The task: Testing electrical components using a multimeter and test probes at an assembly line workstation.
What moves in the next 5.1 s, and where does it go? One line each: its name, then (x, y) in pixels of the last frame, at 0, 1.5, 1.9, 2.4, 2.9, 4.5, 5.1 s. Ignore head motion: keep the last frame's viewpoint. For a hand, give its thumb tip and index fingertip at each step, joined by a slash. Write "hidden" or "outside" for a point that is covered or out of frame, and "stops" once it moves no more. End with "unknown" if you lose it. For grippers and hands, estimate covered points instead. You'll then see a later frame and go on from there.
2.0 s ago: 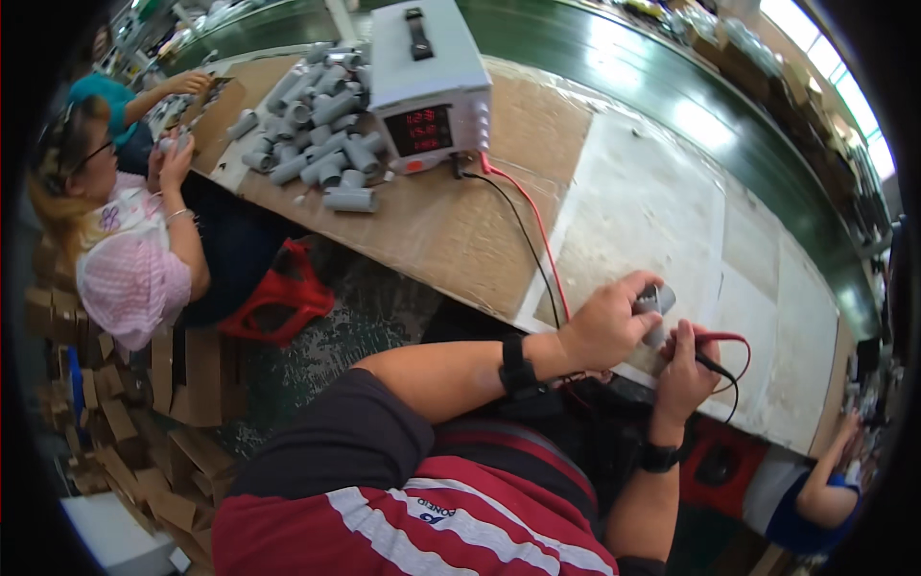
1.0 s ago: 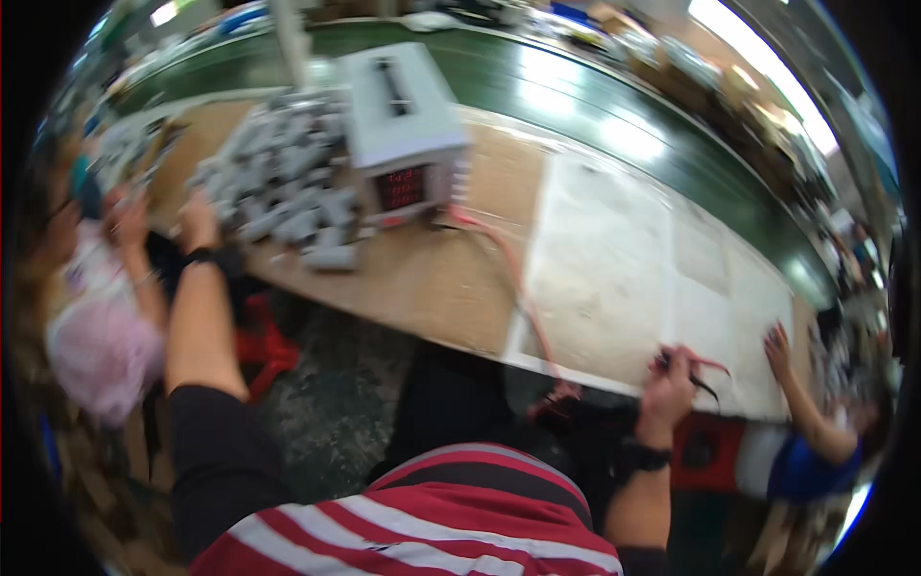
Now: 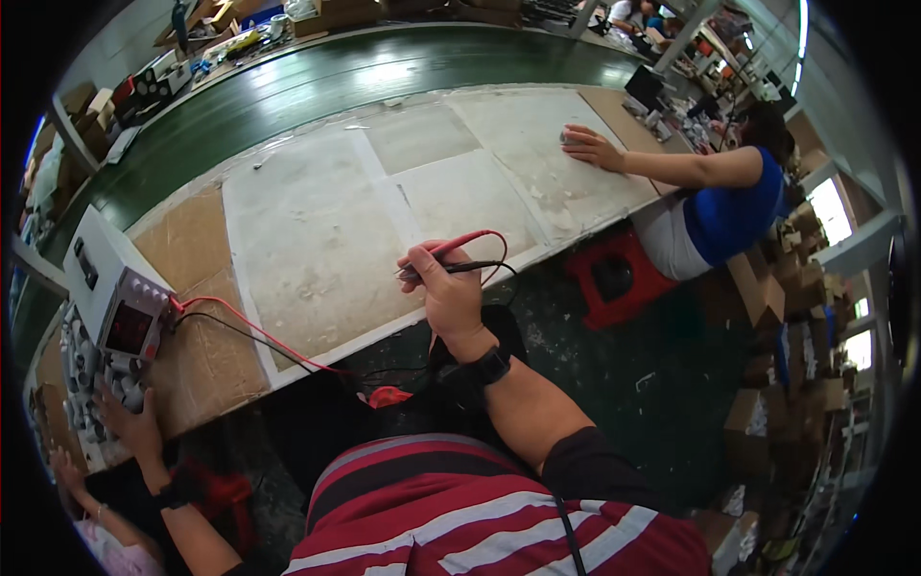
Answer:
red and black test probes: (439, 261) (462, 237) (465, 242) (483, 240) (474, 245) (482, 251) (470, 249)
left hand: (139, 391)/(96, 382) (260, 529)/(271, 505) (281, 490)/(311, 437) (231, 431)/(247, 378) (209, 443)/(230, 424) unknown
right hand: (417, 247)/(411, 251) (436, 235)/(439, 234) (437, 235)/(440, 236) (452, 232)/(454, 236) (445, 236)/(449, 238) stops

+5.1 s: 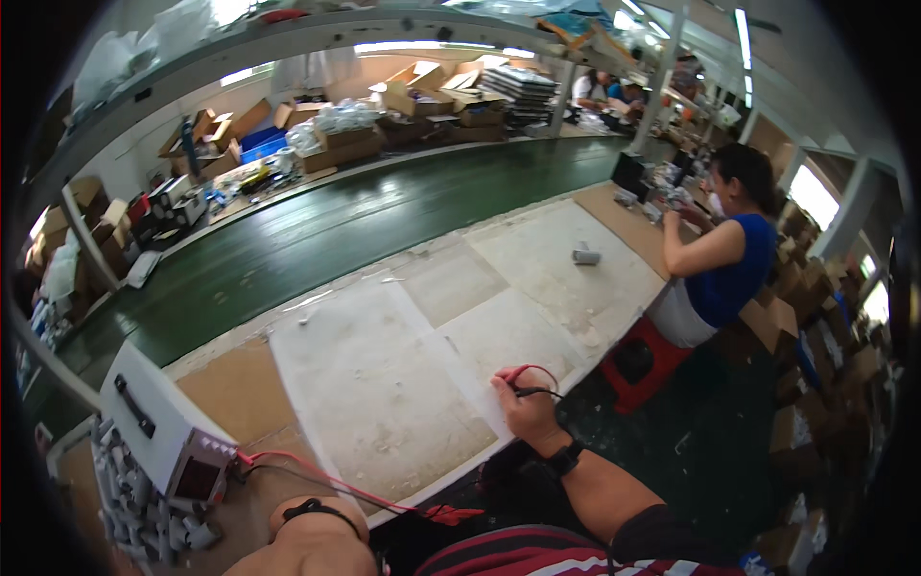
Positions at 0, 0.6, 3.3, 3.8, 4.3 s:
right hand: (496, 380)/(498, 381) (514, 375)/(515, 373) (495, 382)/(497, 383) (488, 381)/(492, 383) (499, 376)/(502, 374)

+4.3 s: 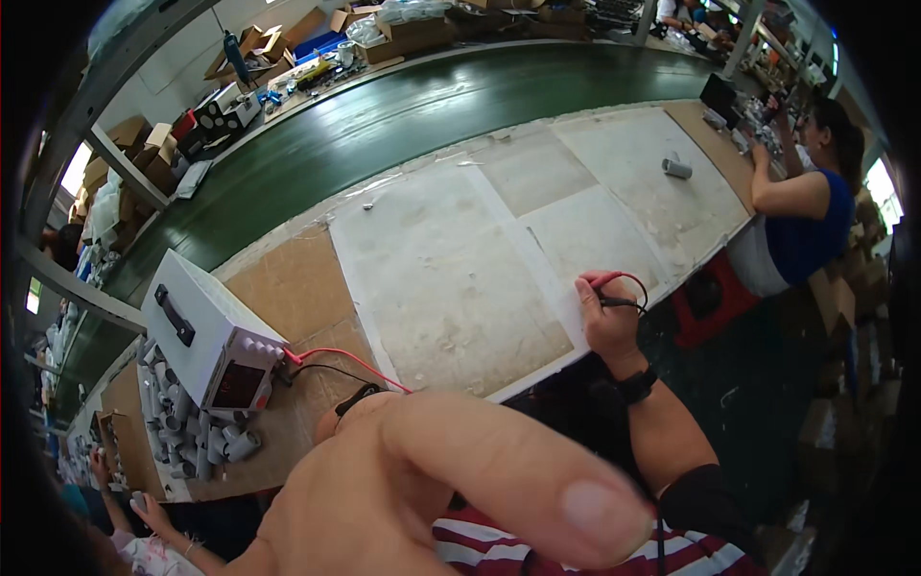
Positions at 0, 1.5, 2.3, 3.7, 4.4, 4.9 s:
red and black test probes: (604, 291) (626, 276) (632, 293) (579, 327) (541, 343) (525, 390)
right hand: (580, 282)/(583, 280) (522, 290)/(523, 291) (613, 278)/(603, 282) (561, 320)/(550, 323) (520, 342)/(508, 346) (499, 397)/(491, 398)

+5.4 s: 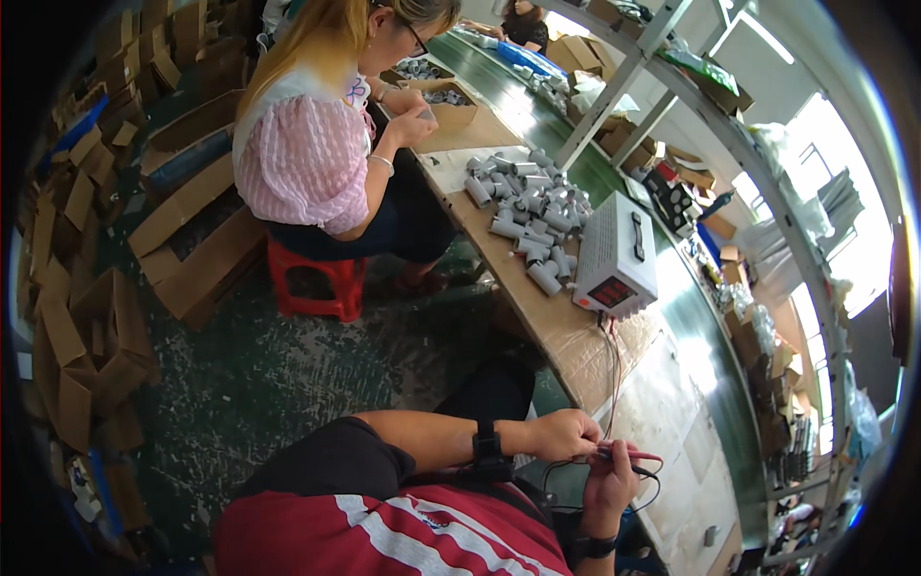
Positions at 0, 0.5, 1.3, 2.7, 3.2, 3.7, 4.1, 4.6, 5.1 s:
red and black test probes: (627, 459) (621, 458) (622, 462) (671, 490) (666, 502) (672, 551) stops
gray cylindrical component: (709, 536) (709, 536) (709, 536) (709, 536) (709, 536) (709, 536) (709, 536) (710, 540) (670, 441)
left hand: (594, 452)/(588, 457) (592, 450)/(583, 455) (592, 451)/(586, 455) (486, 422)/(495, 395) (473, 411)/(481, 378) (668, 515)/(674, 512) (701, 518)/(721, 514) (700, 535)/(709, 534) (654, 443)/(667, 424)
right hand: (624, 444)/(620, 441) (616, 444)/(612, 440) (618, 448)/(615, 445) (671, 475)/(668, 473) (668, 488)/(665, 487) (682, 536)/(679, 536) stops

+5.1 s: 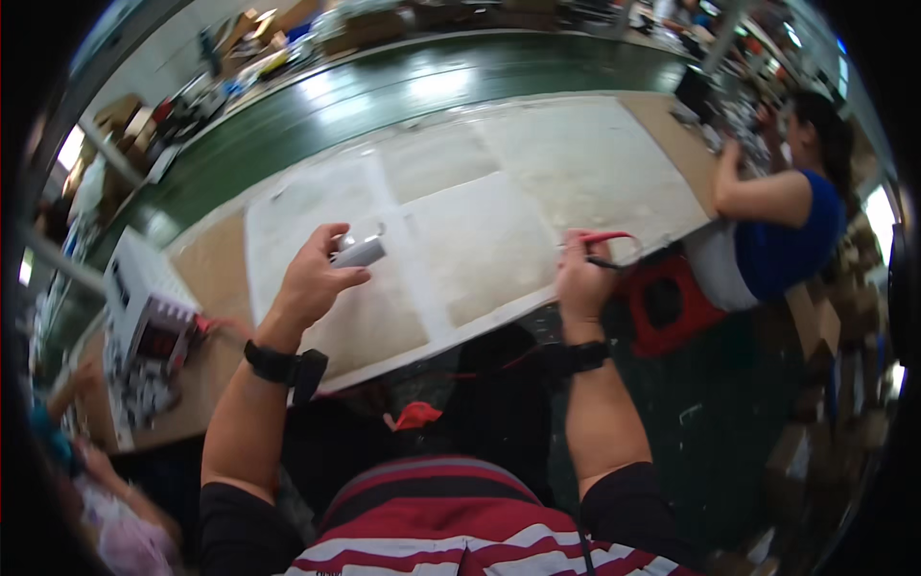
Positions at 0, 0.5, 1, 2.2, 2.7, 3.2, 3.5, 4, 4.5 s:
red and black test probes: (596, 248) (373, 279) (347, 291) (358, 285) (362, 280) (361, 282) (362, 282) (383, 272) (389, 275)
gray cylindrical component: (358, 252) (291, 333) (291, 329) (300, 330) (303, 327) (303, 328) (304, 328) (281, 350) (132, 438)
left hand: (363, 271)/(350, 231) (305, 350)/(289, 303) (309, 347)/(294, 300) (319, 349)/(292, 301) (319, 349)/(295, 301) (319, 350)/(295, 302) (319, 349)/(294, 302) (297, 366)/(262, 333) (136, 436)/(134, 442)
right hand: (571, 230)/(569, 233) (342, 280)/(346, 279) (317, 298)/(324, 296) (333, 291)/(341, 293) (336, 285)/(344, 287) (336, 286)/(343, 289) (336, 285)/(343, 288) (356, 266)/(359, 267) (361, 270)/(363, 269)

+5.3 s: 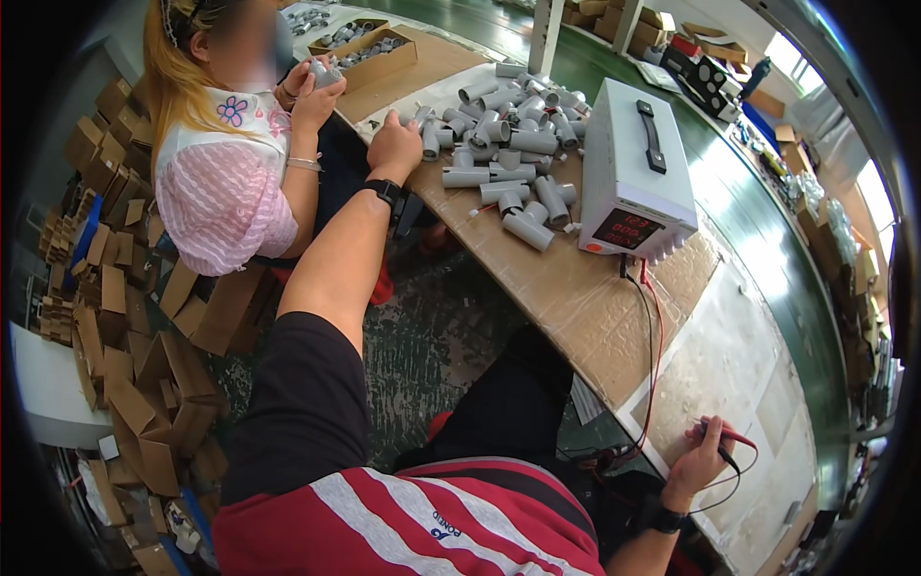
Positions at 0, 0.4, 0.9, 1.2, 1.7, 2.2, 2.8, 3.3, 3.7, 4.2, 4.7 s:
red and black test probes: (722, 442) (723, 442) (718, 434) (712, 429) (713, 432) (711, 427) (730, 497) (744, 504) stops
left hand: (413, 120)/(390, 120) (411, 123)/(388, 114) (671, 391)/(694, 340) (721, 413)/(708, 401) (731, 422)/(722, 411) (732, 443)/(746, 417) (651, 417)/(668, 403) (649, 417)/(664, 403) stops
right hand: (719, 417)/(714, 416) (722, 424)/(718, 422) (718, 414)/(713, 412) (710, 410)/(707, 409) (708, 410)/(705, 409) (708, 409)/(705, 408) (738, 474)/(734, 472) (749, 490)/(746, 494) stops

